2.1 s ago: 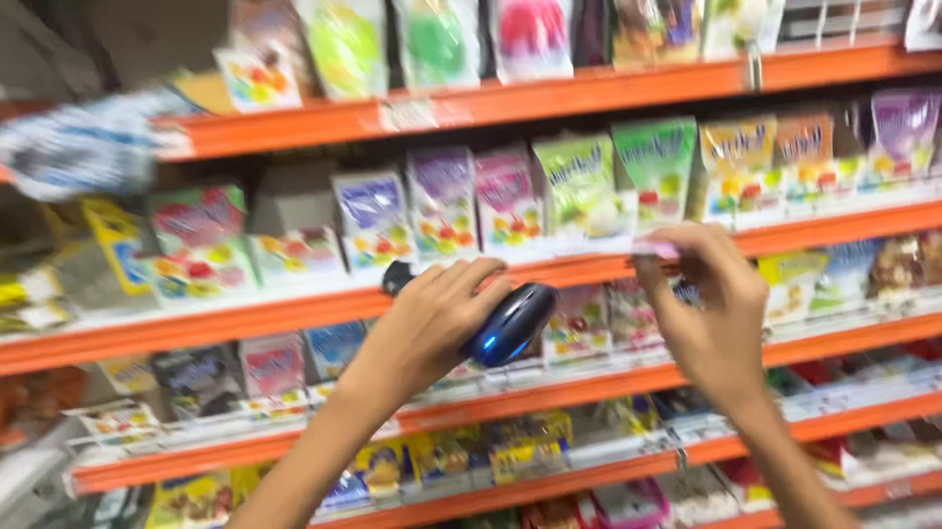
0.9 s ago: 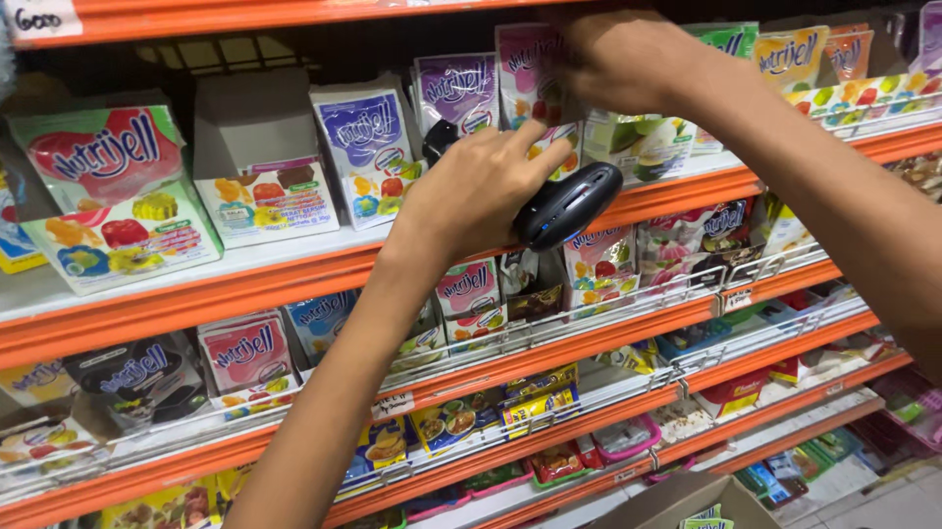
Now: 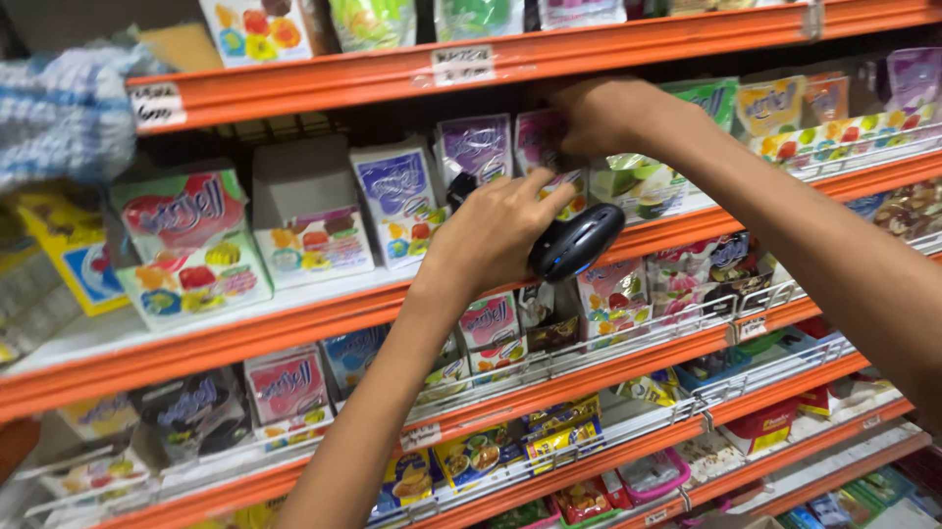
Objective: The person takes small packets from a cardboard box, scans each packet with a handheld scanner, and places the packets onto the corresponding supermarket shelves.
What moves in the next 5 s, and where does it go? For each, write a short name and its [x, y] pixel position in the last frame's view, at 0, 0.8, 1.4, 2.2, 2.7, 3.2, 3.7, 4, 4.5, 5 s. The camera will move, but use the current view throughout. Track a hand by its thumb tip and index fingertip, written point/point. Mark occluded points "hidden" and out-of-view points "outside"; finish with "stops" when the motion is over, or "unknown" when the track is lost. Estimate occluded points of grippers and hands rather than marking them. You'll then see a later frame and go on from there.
black handheld barcode scanner: [570, 240] [578, 240] [562, 252] outside outside outside outside outside outside outside
left hand: [535, 247]/[567, 195] [547, 252]/[571, 196] [541, 233]/[555, 202] outside outside outside outside outside outside outside
right hand: [574, 153]/[547, 123] [558, 142]/[545, 114] [765, 428]/[743, 367] outside outside outside outside outside outside outside

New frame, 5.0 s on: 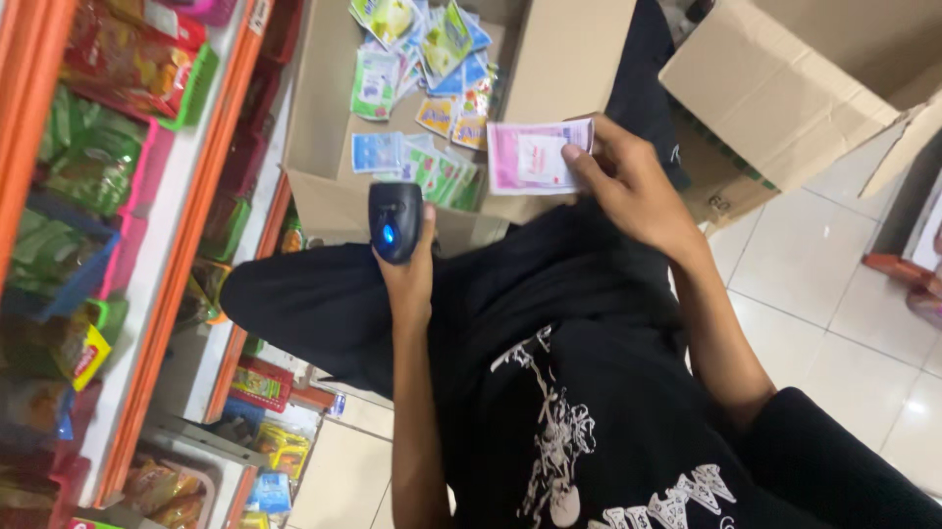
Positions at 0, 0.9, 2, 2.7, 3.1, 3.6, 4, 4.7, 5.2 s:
black handheld barcode scanner: [395, 220] [455, 228] [487, 201] [486, 202] [500, 212] [510, 223] [507, 227] [404, 210] [219, 291]
pink Nutrijell packet: [539, 157] [604, 136] [559, 125] [559, 120] [536, 99] [529, 115] [523, 110] [454, 180] [291, 349]
left hand: [432, 209]/[424, 209] [480, 249]/[478, 242] [501, 203]/[499, 222] [506, 196]/[506, 208] [542, 216]/[537, 220] [546, 241]/[537, 256] [538, 244]/[530, 250] [469, 208]/[451, 199] [306, 303]/[279, 281]
right hand: [570, 149]/[561, 143] [604, 159]/[610, 168] [589, 142]/[599, 143] [587, 143]/[596, 151] [560, 144]/[572, 152] [545, 155]/[551, 159] [536, 157]/[544, 161] [488, 219]/[478, 179] [416, 289]/[353, 243]

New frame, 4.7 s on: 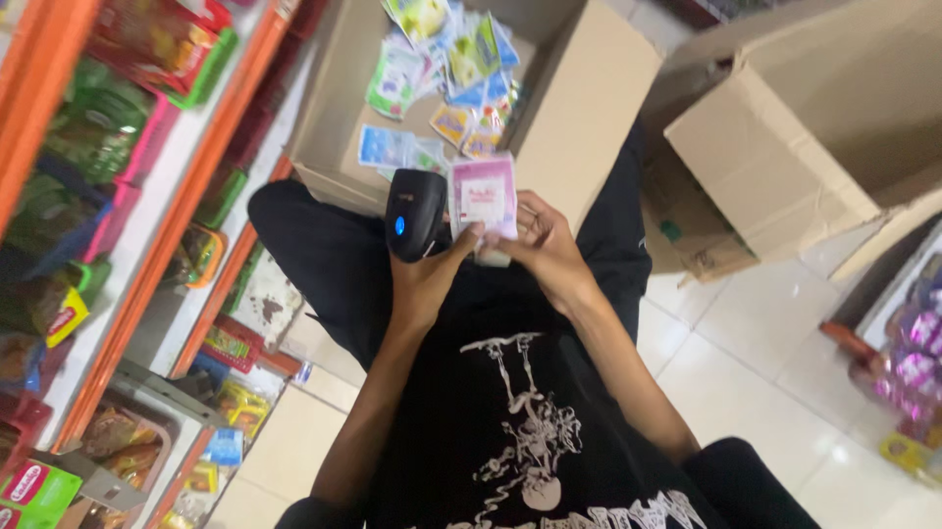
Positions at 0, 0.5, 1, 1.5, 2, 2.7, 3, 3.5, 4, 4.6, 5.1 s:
black handheld barcode scanner: [417, 215] [228, 252] outside hidden hidden hidden hidden hidden [254, 197] [350, 205] [361, 223]
pink Nutrijell packet: [483, 197] [356, 283] outside hidden hidden hidden hidden hidden hidden hidden hidden
left hand: [478, 226]/[462, 214] [312, 281]/[290, 255] outside unknown
right hand: [493, 240]/[489, 201] [416, 290]/[368, 234] [18, 205]/[26, 183] unknown

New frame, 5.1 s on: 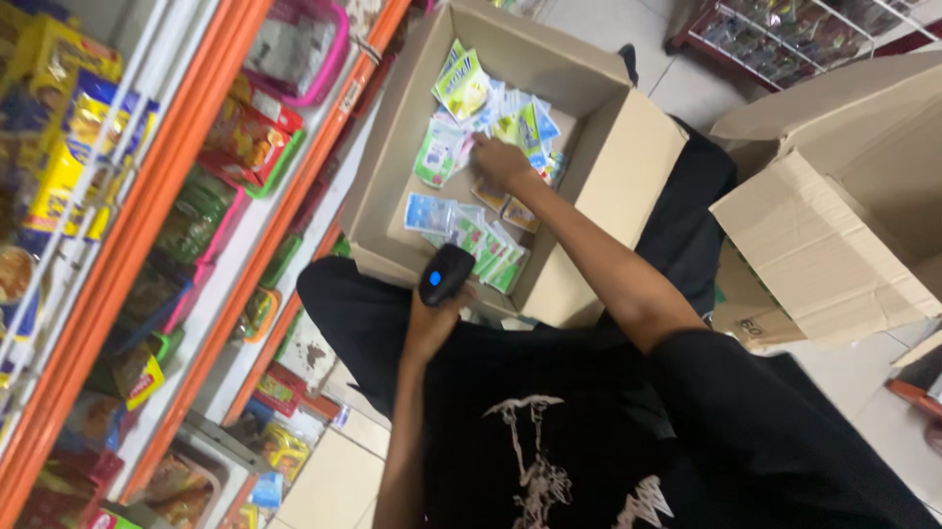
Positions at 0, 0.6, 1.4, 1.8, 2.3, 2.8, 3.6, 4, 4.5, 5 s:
black handheld barcode scanner: [445, 275] [514, 229] [542, 227] [578, 283] [534, 303] [546, 291] [551, 283] [517, 247] [453, 265] outside
pink Nutrijell packet: [471, 144] [586, 224] [568, 177] [583, 222] [566, 229] [620, 222] [608, 224] [605, 235] [560, 241] hidden
left hand: [466, 293]/[467, 279] [560, 257]/[543, 232] [539, 222]/[537, 196] [565, 276]/[583, 250] [524, 278]/[537, 251] [543, 302]/[546, 275] [571, 293]/[559, 263] [562, 256]/[545, 252] [500, 271]/[476, 264] outside
right hand: [491, 181]/[485, 163] [624, 228]/[624, 204] [614, 226]/[622, 196] [588, 238]/[578, 215] [571, 249]/[581, 202] [619, 233]/[622, 219] [632, 236]/[614, 231] [628, 248]/[607, 251] [594, 267]/[600, 225] unknown

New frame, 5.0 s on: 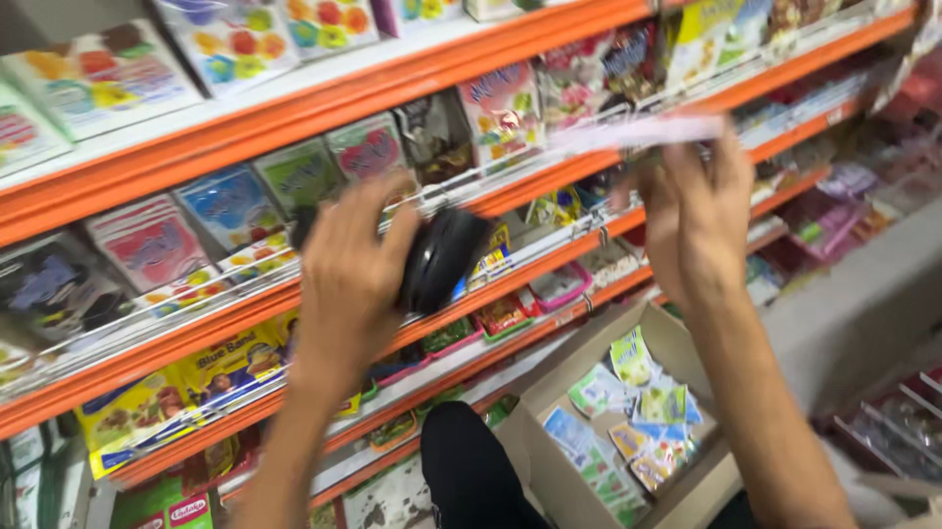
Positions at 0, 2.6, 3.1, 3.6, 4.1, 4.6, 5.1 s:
black handheld barcode scanner: [434, 257] [390, 18] [466, 132] [600, 379] [589, 381] [582, 372] [612, 381]
pink Nutrijell packet: [636, 134] outside hidden hidden hidden hidden hidden
green and red Nutrijell packets: hidden hidden hidden [624, 370] [604, 384] [590, 394] [679, 416]
left hand: [412, 250]/[415, 212] [378, 50]/outside [486, 152]/[487, 121] [586, 383]/[606, 366] [590, 382]/[593, 361] [579, 378]/[583, 360] [640, 414]/[626, 391]
right hand: [667, 146]/[665, 125] outside [694, 294]/[691, 279] [659, 463]/[653, 444] [581, 412]/[586, 401] [580, 398]/[595, 377] [698, 411]/[688, 398]

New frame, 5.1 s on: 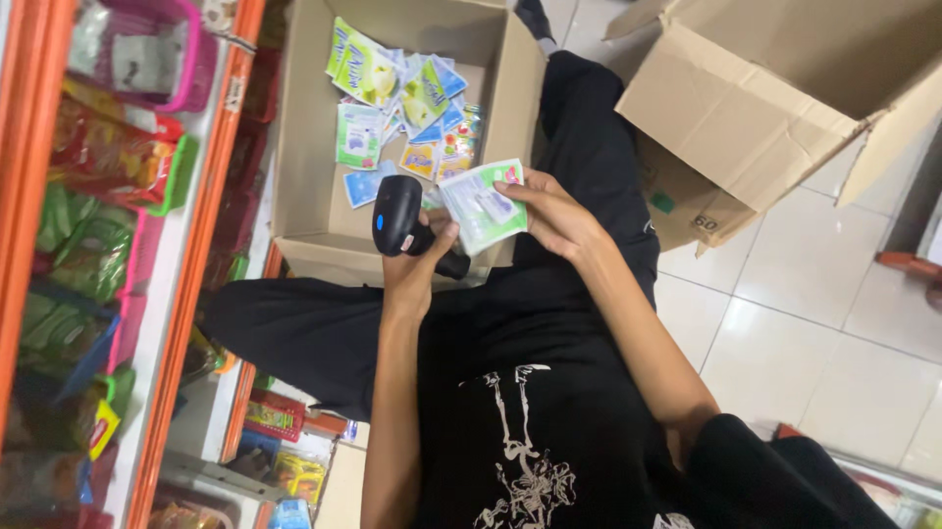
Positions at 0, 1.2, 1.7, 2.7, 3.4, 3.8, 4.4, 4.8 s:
black handheld barcode scanner: [402, 219] [517, 275] [468, 290] [472, 321] [287, 404] outside hidden hidden
green and red Nutrijell packets: [484, 204] [580, 195] [510, 221] [501, 254] [399, 288] [133, 462] hidden hidden
left hand: [449, 232]/[423, 217] [505, 290]/[511, 262] [474, 295]/[462, 254] [473, 312]/[455, 283] [357, 343]/[345, 351] outside unknown
right hand: [498, 188]/[484, 175] [586, 189]/[586, 175] [525, 235]/[508, 241] [499, 293]/[484, 239] [420, 281]/[408, 270] [145, 439]/[125, 411] unknown

